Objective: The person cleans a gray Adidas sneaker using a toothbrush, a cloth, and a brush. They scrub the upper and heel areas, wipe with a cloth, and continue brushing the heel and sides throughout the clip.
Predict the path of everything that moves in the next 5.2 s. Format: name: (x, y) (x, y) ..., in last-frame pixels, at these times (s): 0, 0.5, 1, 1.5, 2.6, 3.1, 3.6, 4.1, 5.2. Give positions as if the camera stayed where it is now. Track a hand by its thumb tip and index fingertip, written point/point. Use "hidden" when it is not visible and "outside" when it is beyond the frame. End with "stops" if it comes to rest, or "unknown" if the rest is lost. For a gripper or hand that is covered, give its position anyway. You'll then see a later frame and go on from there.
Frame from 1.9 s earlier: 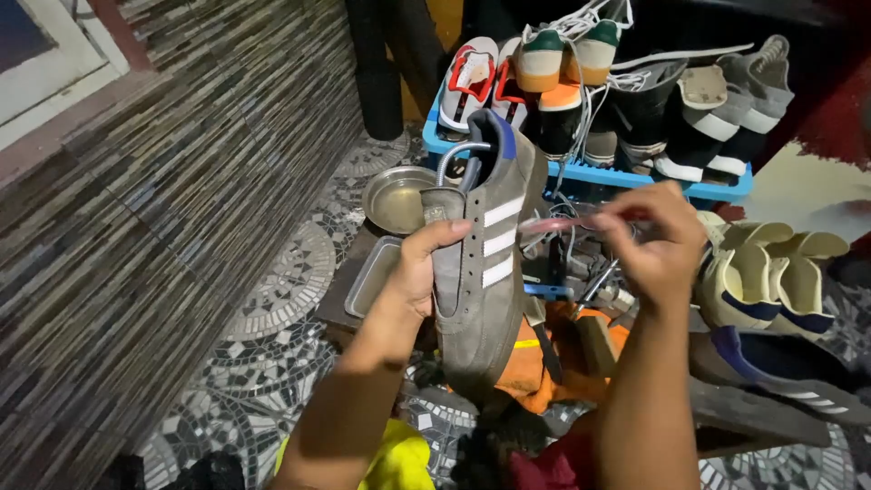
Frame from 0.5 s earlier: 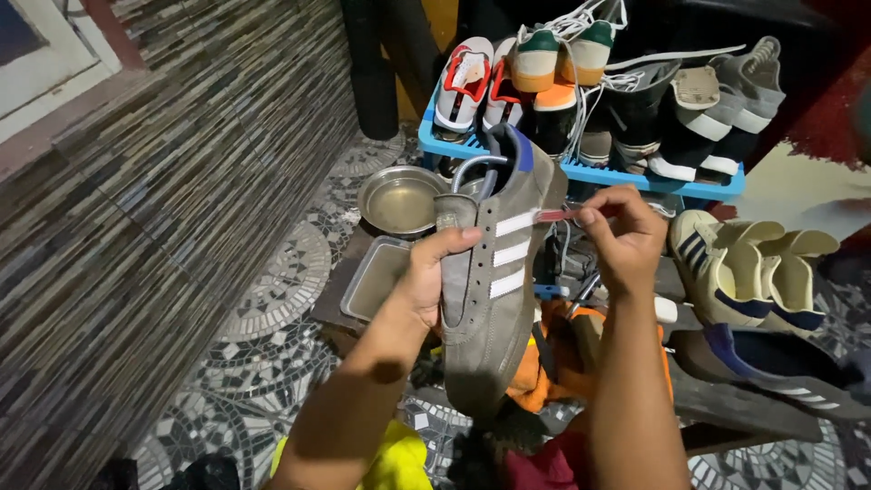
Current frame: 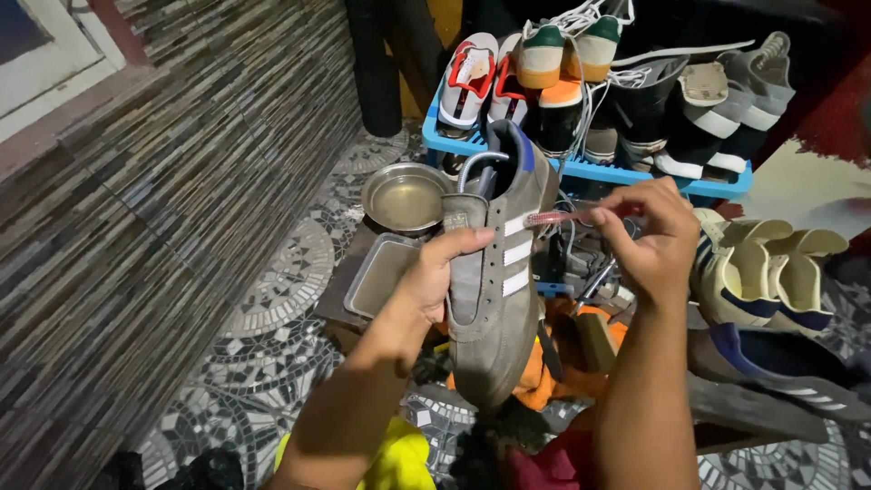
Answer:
red toothbrush: (574, 215) (573, 216) (572, 220) (570, 226) (562, 231) (579, 227) (578, 223) (560, 228) (591, 207)
left hand: (488, 239)/(502, 243) (494, 239)/(504, 241) (487, 226)/(497, 231) (491, 231)/(505, 236) (480, 251)/(487, 221) (488, 248)/(496, 217) (487, 245)/(496, 216) (479, 250)/(486, 225) (483, 233)/(504, 239)
right hand: (590, 204)/(600, 206) (586, 207)/(599, 206) (586, 208)/(595, 210) (587, 212)/(594, 214) (574, 220)/(589, 217) (595, 219)/(607, 214) (589, 215)/(604, 212) (569, 218)/(585, 215) (598, 204)/(609, 202)

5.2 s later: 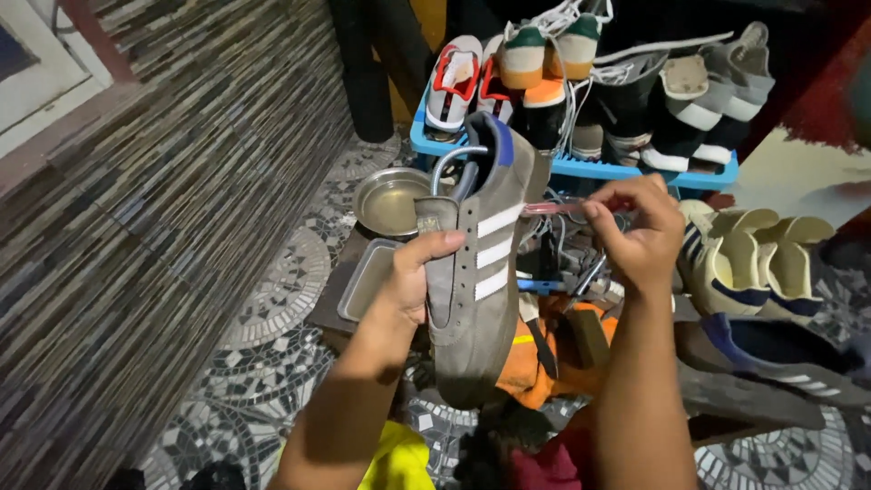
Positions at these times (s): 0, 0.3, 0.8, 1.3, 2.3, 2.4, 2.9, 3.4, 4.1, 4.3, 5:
gray Adidas sneaker: (479, 259) (477, 258) (476, 256) (480, 260) (468, 250) (452, 244) (420, 226) (441, 235) (462, 275) (466, 275) (477, 287)
red toothbrush: (574, 206) (575, 204) (564, 206) (556, 210) (575, 196) (588, 194) (486, 298) (496, 315) (513, 345) (513, 345) hidden
crimson cloth: (551, 463) (551, 463) (551, 463) (551, 463) (551, 463) (551, 463) (551, 463) (551, 463) outside (574, 434) (524, 259)
left hand: (469, 235)/(491, 240) (461, 224)/(490, 231) (458, 219)/(487, 225) (461, 223)/(491, 228) (440, 217)/(469, 216) (424, 209)/(458, 205) (387, 202)/(417, 190) (404, 205)/(440, 200) (426, 238)/(465, 229) (432, 240)/(474, 235) (474, 245)/(499, 251)
right hand: (581, 202)/(592, 199) (584, 196)/(591, 196) (570, 199)/(583, 199) (563, 203)/(568, 204) (591, 193)/(597, 194) (598, 196)/(600, 198) (508, 300)/(507, 299) (515, 301)/(520, 278) outside (603, 352)/(601, 340) (524, 259)/(505, 254)

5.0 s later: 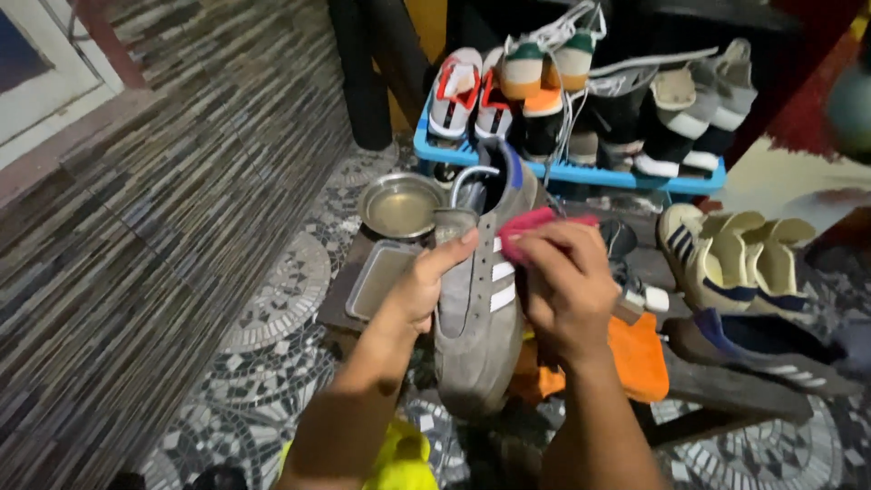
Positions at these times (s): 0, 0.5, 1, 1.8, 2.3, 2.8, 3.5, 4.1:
crimson cloth: (533, 238) (543, 231) (554, 253) (532, 233) (543, 232) (549, 251) (538, 253) (540, 248)
left hand: (480, 236)/(503, 244) (473, 223)/(492, 227) (466, 218)/(502, 233) (474, 211)/(515, 225) (473, 206)/(510, 223) (466, 204)/(504, 221) (474, 200)/(512, 221) (459, 201)/(499, 215)
right hand: (529, 246)/(511, 242) (544, 231)/(527, 233) (572, 222)/(560, 214) (521, 295)/(503, 262) (537, 245)/(520, 242) (562, 243)/(543, 244) (545, 268)/(516, 268) (557, 262)/(523, 261)

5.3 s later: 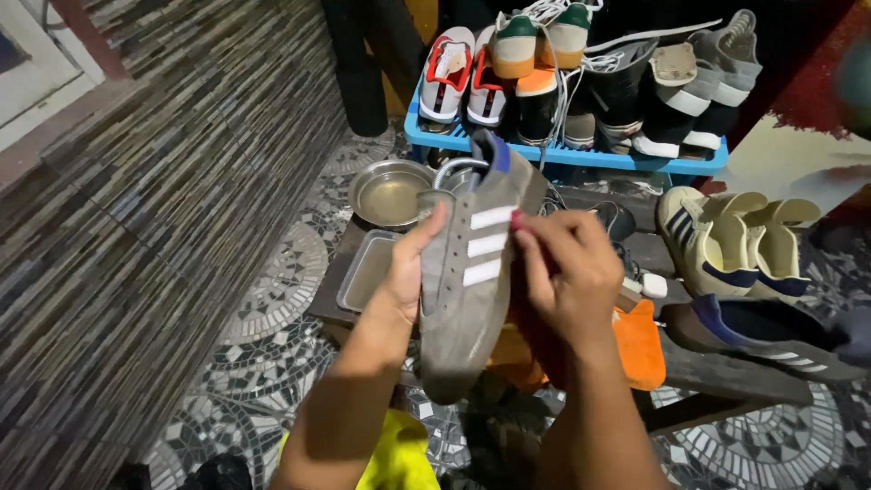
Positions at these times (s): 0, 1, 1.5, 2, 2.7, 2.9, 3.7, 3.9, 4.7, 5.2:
gray Adidas sneaker: (471, 261) (477, 269) (486, 268) (487, 273) (484, 269) (480, 265) (480, 266) (480, 265) (482, 266) (459, 251)
crimson cloth: (528, 286) (532, 278) (543, 248) (521, 233) (550, 265) (555, 269) (512, 242) (523, 242) (520, 255) (559, 299)
left hand: (448, 201)/(494, 211) (457, 209)/(500, 220) (466, 202)/(509, 220) (477, 207)/(512, 225) (466, 212)/(505, 226) (453, 210)/(494, 221) (453, 205)/(491, 214) (458, 208)/(500, 218) (453, 200)/(497, 214) (414, 205)/(471, 204)
right hand: (523, 228)/(520, 223) (515, 240)/(514, 226) (532, 225)/(530, 216) (511, 246)/(505, 244) (554, 229)/(549, 225) (557, 234)/(551, 227) (510, 256)/(502, 255) (521, 246)/(511, 248) (524, 265)/(514, 270) (561, 263)/(555, 255)

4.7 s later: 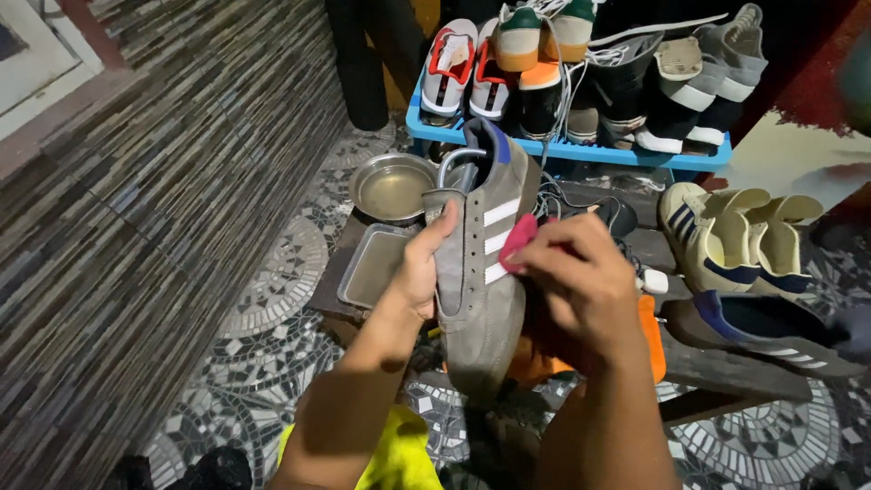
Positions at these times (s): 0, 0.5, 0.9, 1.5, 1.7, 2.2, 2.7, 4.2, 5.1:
gray Adidas sneaker: (485, 259) (461, 244) (441, 248) (446, 253) (448, 254) (445, 255) (420, 197) (351, 193) (349, 193)
crimson cloth: (523, 248) (562, 292) (508, 412) (544, 455) stops
wooden brush with yellow bristles: hidden hidden (472, 291) (472, 291) (472, 291) (472, 291) (472, 291) (483, 177) (488, 136)
left hand: (456, 192)/(500, 206) (416, 197)/(473, 196) (383, 206)/(431, 200) (384, 224)/(438, 224) (382, 222)/(434, 223) (395, 194)/(477, 215) (412, 211)/(432, 181) (318, 186)/(363, 179) (316, 196)/(362, 180)
right hand: (527, 258)/(516, 263) (564, 256)/(558, 248) (590, 376)/(575, 376) (627, 446)/(644, 470) (675, 480)/(681, 468) (523, 221)/(513, 194) (486, 224)/(506, 197) (493, 194)/(494, 172) (498, 134)/(503, 140)

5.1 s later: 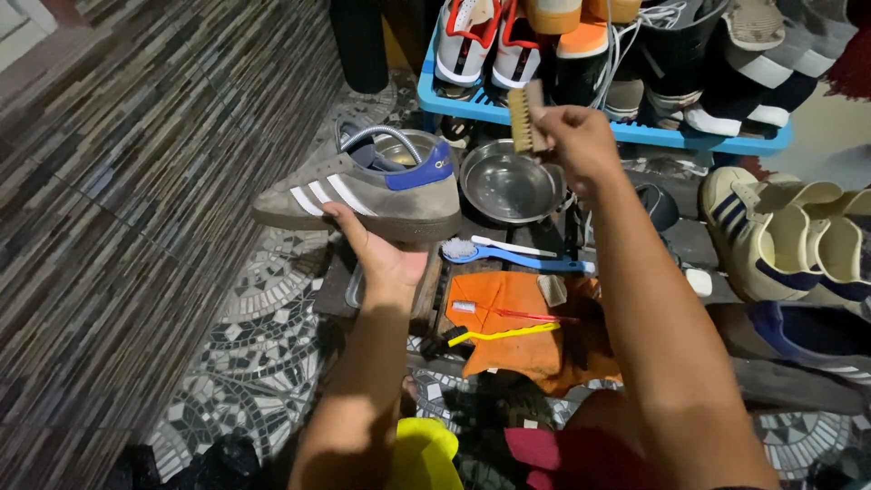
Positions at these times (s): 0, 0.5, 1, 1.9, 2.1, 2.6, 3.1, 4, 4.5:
gray Adidas sneaker: (361, 191) (362, 192) (357, 192) (353, 194) (359, 195) (364, 191) (381, 206) (388, 219) (394, 217)
wooden brush with yellow bristles: (527, 118) (536, 147) (545, 168) (471, 267) (466, 266) (508, 214) (588, 200) (565, 207) (543, 229)
left hand: (323, 198)/(374, 171) (326, 204)/(378, 175) (314, 202)/(367, 171) (323, 199)/(374, 171) (333, 198)/(385, 176) (351, 195)/(386, 170) (398, 202)/(423, 207) (424, 215)/(425, 188) (443, 230)/(429, 205)
right hand: (533, 114)/(536, 118) (537, 126)/(551, 143) (539, 173)/(548, 164) (483, 277)/(472, 252) (483, 273)/(472, 251) (514, 230)/(521, 198) (619, 212)/(619, 172) (533, 242)/(564, 210) (522, 256)/(552, 231)

